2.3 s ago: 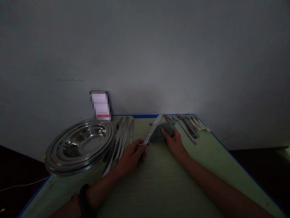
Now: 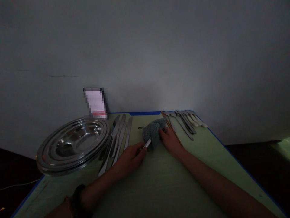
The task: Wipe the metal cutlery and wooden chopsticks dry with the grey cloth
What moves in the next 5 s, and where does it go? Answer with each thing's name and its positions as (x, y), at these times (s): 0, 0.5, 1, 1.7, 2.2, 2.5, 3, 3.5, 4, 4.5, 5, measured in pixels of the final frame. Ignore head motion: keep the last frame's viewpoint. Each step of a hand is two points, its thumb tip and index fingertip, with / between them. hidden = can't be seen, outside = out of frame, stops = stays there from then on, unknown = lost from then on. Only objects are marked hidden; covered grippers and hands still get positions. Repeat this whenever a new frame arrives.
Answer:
metal table knife: (149, 142) (152, 142) (149, 150) (155, 152) (153, 146) (150, 140) (147, 135) (144, 134) (146, 133) (147, 131) (146, 133)
grey cloth: (154, 131) hidden hidden (163, 129) (155, 131) (151, 131) (149, 128) (145, 125) (148, 125) (151, 123) (149, 125)
left hand: (148, 149)/(146, 156) (148, 152)/(145, 161) (149, 157)/(144, 167) (142, 202)/(149, 183) (150, 174)/(154, 166) (149, 158)/(151, 150) (144, 149)/(142, 152) (144, 145)/(141, 150) (145, 143)/(144, 148) (143, 142)/(142, 145) (145, 147)/(149, 143)

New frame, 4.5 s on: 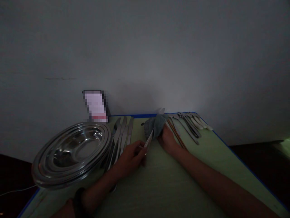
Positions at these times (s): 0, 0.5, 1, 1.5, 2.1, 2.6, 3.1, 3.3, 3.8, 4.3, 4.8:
metal table knife: (151, 136) (150, 138) (141, 130) (137, 127) (137, 128) (136, 127) (135, 125) (137, 126) (142, 126) (151, 125) (150, 128)
grey cloth: (155, 127) (152, 129) (153, 124) (148, 131) (148, 129) (150, 135) (154, 130) (156, 130) (154, 126) (145, 131) (149, 132)
left hand: (147, 147)/(146, 151) (149, 153)/(153, 149) (141, 140)/(145, 135) (138, 138)/(142, 133) (138, 139)/(140, 131) (138, 138)/(140, 130) (138, 137)/(139, 129) (138, 138)/(140, 130) (141, 140)/(138, 139) (144, 143)/(138, 144) (144, 143)/(138, 143)
right hand: (159, 122)/(155, 121) (155, 126)/(152, 125) (163, 119)/(156, 121) (154, 130)/(150, 127) (155, 123)/(151, 123) (153, 132)/(156, 119) (161, 140)/(155, 139) (158, 144)/(157, 137) (155, 122)/(155, 122) (148, 134)/(147, 131) (157, 126)/(152, 128)

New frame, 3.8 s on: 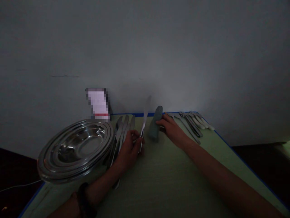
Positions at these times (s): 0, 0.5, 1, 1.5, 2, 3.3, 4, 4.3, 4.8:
metal table knife: (144, 124) (153, 123) (152, 127) (151, 130) (152, 130) (149, 133) (151, 134) (151, 136) (151, 136)
grey cloth: (155, 124) (147, 130) (151, 130) (147, 132) (148, 132) (147, 132) (148, 133) stops
left hand: (143, 138)/(140, 137) (145, 141)/(140, 142) (146, 141)/(140, 141) (146, 142)/(141, 145) (152, 149)/(144, 150) (143, 145)/(145, 143) (149, 145)/(148, 144) (147, 150)/(152, 149) (147, 151)/(152, 150)
right hand: (157, 121)/(157, 120) (150, 132)/(149, 129) (158, 125)/(154, 126) (148, 130)/(147, 128) (149, 129)/(148, 128) (150, 129)/(147, 129) (151, 127)/(150, 126) (152, 125)/(149, 126) (151, 126)/(148, 128)

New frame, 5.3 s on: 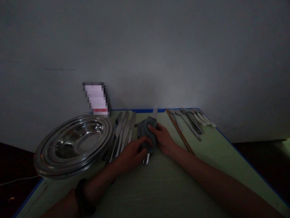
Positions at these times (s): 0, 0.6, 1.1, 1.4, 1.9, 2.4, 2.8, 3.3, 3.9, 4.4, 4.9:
metal table knife: (151, 134) (151, 132) (150, 132) (151, 132) (152, 133) (152, 132) (151, 137) (146, 132) (147, 124) stops
grey cloth: (147, 132) (147, 131) (146, 132) (148, 132) (149, 131) (150, 130) (148, 122) (147, 120) (146, 124) (145, 124) (143, 124)
left hand: (146, 148)/(151, 148) (146, 148)/(152, 147) (148, 148)/(152, 148) (148, 148)/(152, 148) (150, 148)/(154, 147) (152, 154)/(156, 144) (155, 158)/(159, 149) (148, 143)/(144, 139) (150, 146)/(146, 141) (151, 146)/(147, 141) (151, 145)/(147, 138)
right hand: (149, 126)/(147, 124) (154, 122)/(150, 125) (149, 125)/(146, 126) (151, 123)/(148, 124) (153, 122)/(150, 124) (154, 120)/(151, 123) (153, 111)/(150, 115) (151, 112)/(147, 117) (147, 114)/(145, 118) (146, 114)/(143, 117) (142, 118)/(142, 115)

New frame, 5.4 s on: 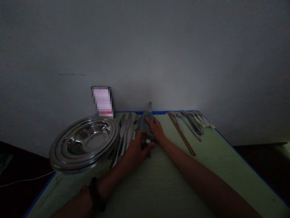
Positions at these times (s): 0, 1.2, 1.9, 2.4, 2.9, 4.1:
grey cloth: (146, 125) (150, 111) (150, 124) (149, 110) (151, 116) (150, 108)
left hand: (153, 144)/(149, 137) (153, 146)/(152, 143) (152, 147)/(153, 147) (153, 147)/(154, 148) (153, 146)/(155, 147) (153, 146)/(157, 145)
right hand: (147, 117)/(145, 119) (152, 104)/(149, 110) (148, 117)/(147, 122) (149, 103)/(147, 107) (150, 111)/(148, 117) (152, 102)/(149, 107)

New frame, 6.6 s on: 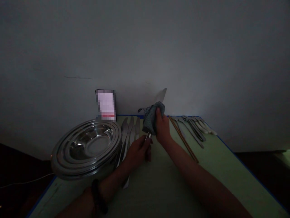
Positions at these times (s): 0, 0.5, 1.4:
metal table knife: (153, 123) (167, 121) (165, 126)
left hand: (151, 139)/(152, 145) (155, 143)/(152, 151) (156, 146)/(152, 156)

